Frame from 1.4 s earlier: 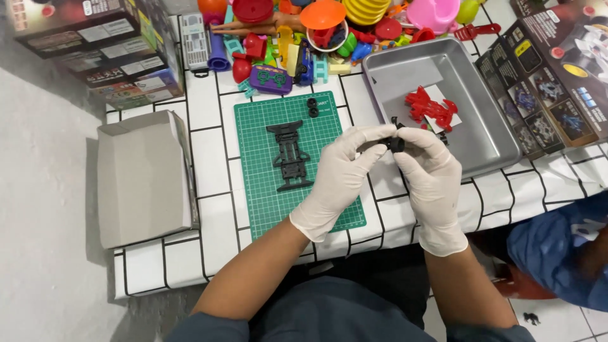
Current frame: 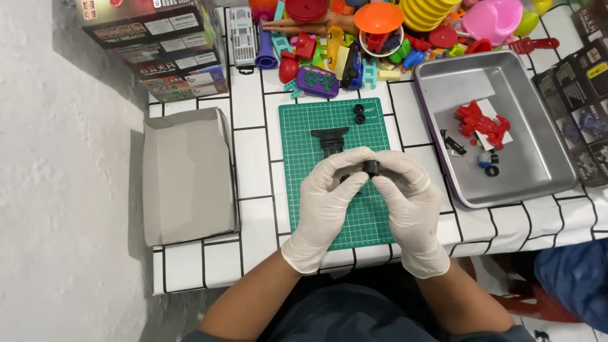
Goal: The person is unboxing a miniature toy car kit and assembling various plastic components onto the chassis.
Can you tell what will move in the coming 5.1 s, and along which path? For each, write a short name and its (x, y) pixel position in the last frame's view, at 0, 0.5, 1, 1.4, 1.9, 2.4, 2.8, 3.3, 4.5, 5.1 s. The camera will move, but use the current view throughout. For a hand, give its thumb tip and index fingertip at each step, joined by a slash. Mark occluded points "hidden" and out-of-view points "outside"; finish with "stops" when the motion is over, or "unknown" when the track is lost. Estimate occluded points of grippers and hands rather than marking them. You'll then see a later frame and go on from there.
small black toy wheel: (371, 167) (351, 171) (358, 182) (373, 178) (377, 119) (369, 118) stops
small black toy wheel with tire: (492, 171) (492, 171) (492, 171) (492, 171) (492, 171) (492, 171) (492, 171) (485, 165) (510, 228) (445, 222)
left hand: (371, 176)/(366, 150) (351, 178)/(350, 157) (356, 185)/(355, 168) (372, 178)/(375, 165) (313, 117)/(314, 97) (310, 120)/(310, 99) (356, 126)/(360, 111) (467, 156)/(467, 153) (529, 239)/(526, 211) (453, 238)/(459, 209)
right hand: (373, 177)/(379, 157) (356, 180)/(358, 167) (363, 184)/(356, 176) (382, 181)/(373, 175) (378, 126)/(379, 113) (370, 125)/(369, 115) (439, 144)/(438, 131) (488, 161)/(487, 150) (500, 230)/(521, 223) (446, 227)/(461, 223)

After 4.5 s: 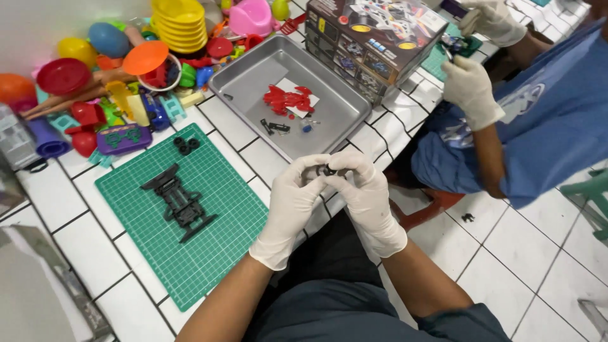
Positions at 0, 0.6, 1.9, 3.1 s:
small black toy wheel with tire: (328, 171) (272, 197) (275, 213) (195, 128)
left hand: (339, 172)/(329, 152) (283, 208)/(272, 182) (275, 222)/(265, 204) (113, 189)/(96, 178)
right hand: (322, 177)/(330, 163) (277, 201)/(282, 191) (280, 218)/(277, 199) (201, 131)/(191, 123)

